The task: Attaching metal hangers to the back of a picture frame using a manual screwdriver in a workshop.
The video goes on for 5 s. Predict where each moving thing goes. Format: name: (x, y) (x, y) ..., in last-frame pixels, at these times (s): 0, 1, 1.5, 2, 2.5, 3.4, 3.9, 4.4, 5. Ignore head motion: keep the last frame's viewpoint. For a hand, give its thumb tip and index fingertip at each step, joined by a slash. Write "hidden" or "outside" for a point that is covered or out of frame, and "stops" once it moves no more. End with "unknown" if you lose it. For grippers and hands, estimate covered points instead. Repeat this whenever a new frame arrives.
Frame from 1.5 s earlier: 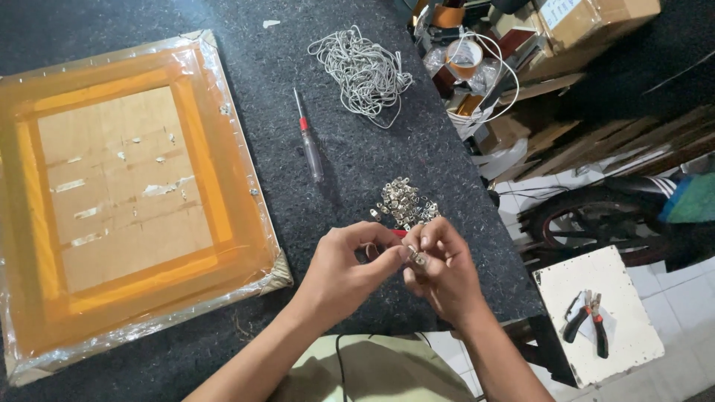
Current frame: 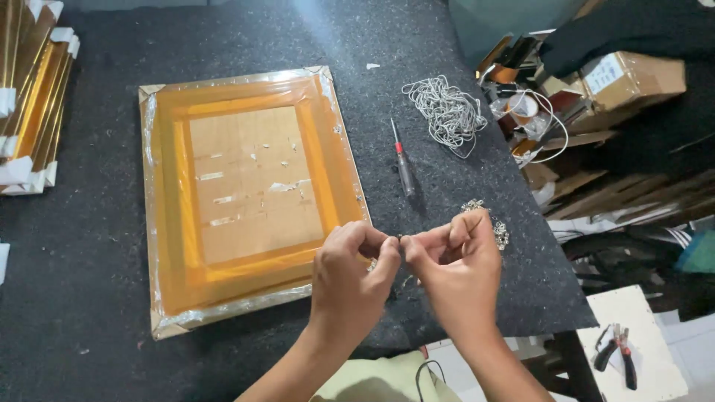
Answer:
small metal hanger: (400, 238) (399, 269) (397, 275) (400, 277) (397, 273) (401, 278) (406, 271) (382, 253) (443, 248)
left hand: (392, 243)/(385, 259) (393, 267)/(386, 286) (392, 269)/(383, 290) (394, 266)/(390, 290) (411, 289)/(384, 282) (394, 278)/(388, 289) (403, 276)/(402, 281) (384, 252)/(378, 256) (442, 251)/(444, 249)
right hand: (410, 242)/(457, 247) (412, 270)/(409, 242) (405, 276)/(403, 253) (403, 276)/(405, 260) (405, 277)/(415, 262) (407, 279)/(419, 270) (413, 279)/(430, 276) (437, 276)/(446, 274) (528, 235)/(518, 234)

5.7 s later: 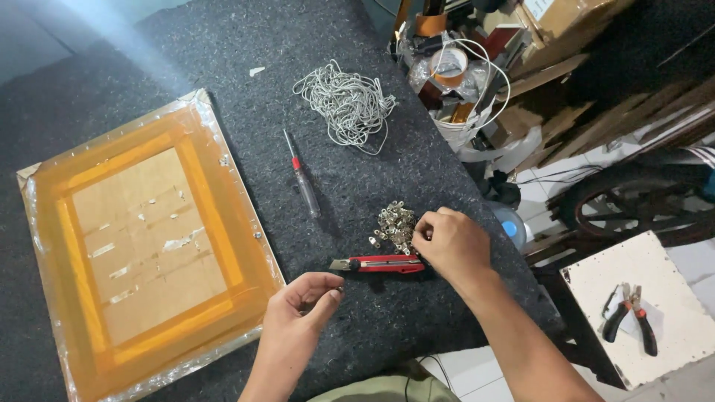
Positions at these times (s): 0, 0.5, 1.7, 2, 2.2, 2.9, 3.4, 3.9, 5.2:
picture frame with orange-taped back: (145, 246) (145, 246) (158, 248) (178, 247) (184, 249) (182, 242) stops
small metal hanger: (340, 289) (314, 318) (56, 347) (76, 349) (81, 357) (129, 360) (123, 379) (134, 371) (127, 375)
left hand: (338, 292)/(347, 289) (310, 318)/(318, 311) (62, 353)/(55, 344) (73, 361)/(74, 345) (81, 370)/(82, 355) (126, 370)/(129, 349) (118, 382)/(125, 383) (121, 382)/(130, 377) (110, 391)/(112, 390)
right hand: (419, 234)/(421, 240) (415, 236)/(421, 243) (270, 266)/(278, 262) (285, 269)/(295, 265) (287, 280)/(296, 275) (156, 366)/(160, 350) (142, 383)/(137, 377) (155, 371)/(146, 365) (146, 369)/(153, 369)

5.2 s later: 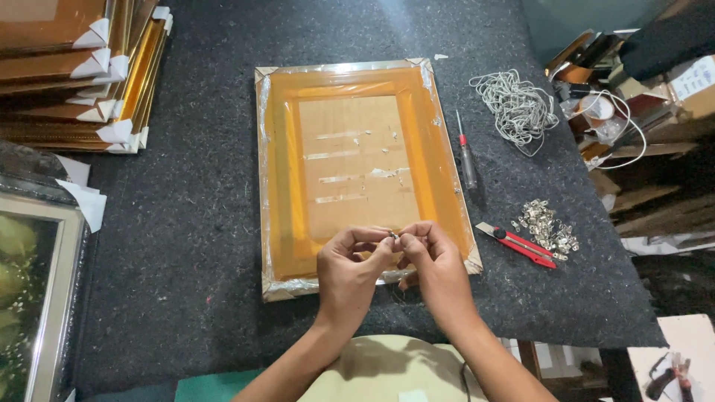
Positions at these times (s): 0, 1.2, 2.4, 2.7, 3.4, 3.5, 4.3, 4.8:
screwdriver with clear and red handle: (465, 148) (465, 148) (465, 148) (465, 148) (470, 143) (469, 142) (451, 230) (370, 238)
small metal hanger: (394, 236) (396, 238) (398, 240) (403, 246) (341, 254) (339, 256) (257, 231) (262, 234)
left hand: (391, 240)/(390, 240) (395, 243)/(389, 244) (396, 246)/(393, 243) (402, 251)/(401, 250) (339, 256)/(340, 249) (336, 257)/(337, 250) (258, 234)/(253, 228) (270, 243)/(268, 232)
right hand: (405, 238)/(403, 241) (404, 242)/(398, 242) (408, 237)/(407, 246) (413, 235)/(410, 262) (466, 167)/(456, 161) (464, 159)/(458, 153) (445, 236)/(454, 213) (368, 246)/(369, 221)

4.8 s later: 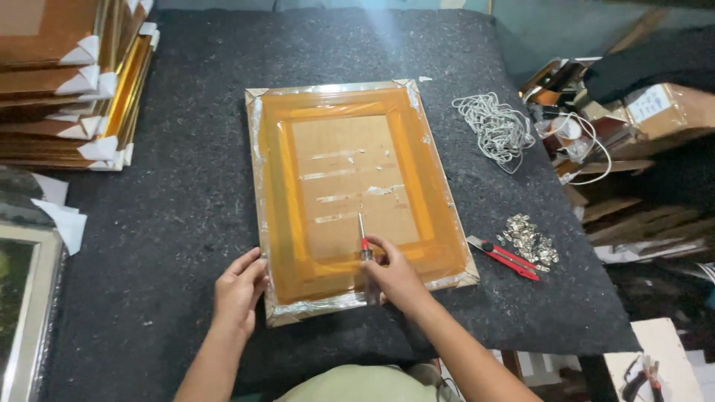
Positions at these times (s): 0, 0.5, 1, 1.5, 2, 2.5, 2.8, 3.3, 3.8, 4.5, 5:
screwdriver with clear and red handle: (366, 256) (285, 279) (289, 259) (284, 261) (283, 259) (283, 254) (280, 236) (262, 207) (254, 206) (247, 204) (254, 207)
small metal hanger: (255, 253) (261, 257) (247, 228) (257, 227) stops
left hand: (263, 261)/(261, 250) (262, 261)/(259, 256) (244, 231)/(247, 224) (255, 230)/(259, 229) (254, 237)/(256, 227) (258, 235)/(258, 226) (258, 233)/(256, 225) (257, 227)/(261, 216) (256, 230)/(259, 218) (257, 228)/(258, 217) (260, 225)/(259, 216)
right hand: (365, 263)/(364, 238) (285, 297)/(279, 263) (297, 270)/(284, 252) (295, 271)/(280, 255) (290, 271)/(282, 254) (289, 275)/(290, 247) (300, 252)/(286, 232) (272, 207)/(266, 198) (261, 203)/(251, 196) (256, 199)/(247, 200) (226, 185)/(278, 195)

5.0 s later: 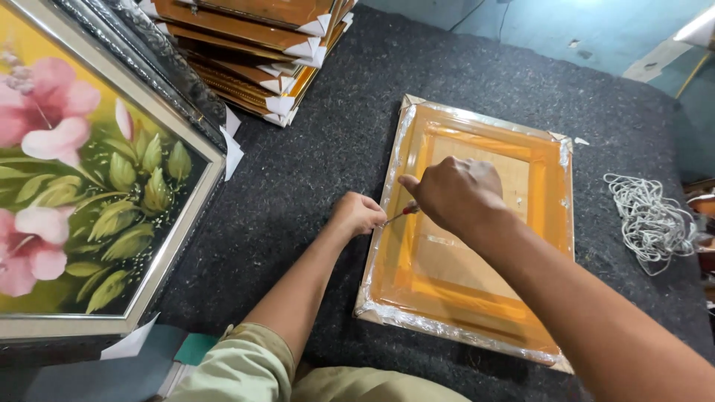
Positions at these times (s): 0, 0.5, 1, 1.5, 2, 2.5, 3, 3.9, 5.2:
right hand: (404, 180)/(439, 205) (414, 200)/(413, 202) (417, 208)/(407, 206) (429, 195)/(413, 194) (430, 214)/(431, 183) (415, 185)/(437, 204) (411, 202)/(421, 203) (424, 205)/(410, 203) (436, 203)/(433, 195)

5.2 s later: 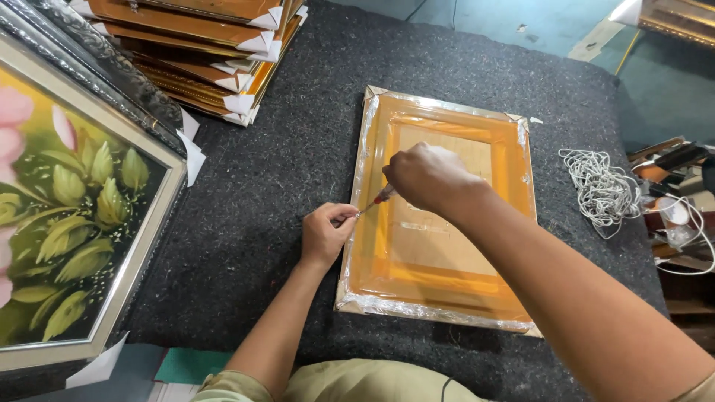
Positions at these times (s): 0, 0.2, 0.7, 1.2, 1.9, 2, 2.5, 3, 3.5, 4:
right hand: (402, 189)/(399, 182) (387, 183)/(389, 173) (384, 171)/(395, 180) (375, 185)/(376, 199) (385, 170)/(392, 179) (391, 177)/(392, 178) (387, 203)/(362, 173) (371, 177)/(395, 180) (366, 177)/(376, 186) (384, 183)/(375, 189)

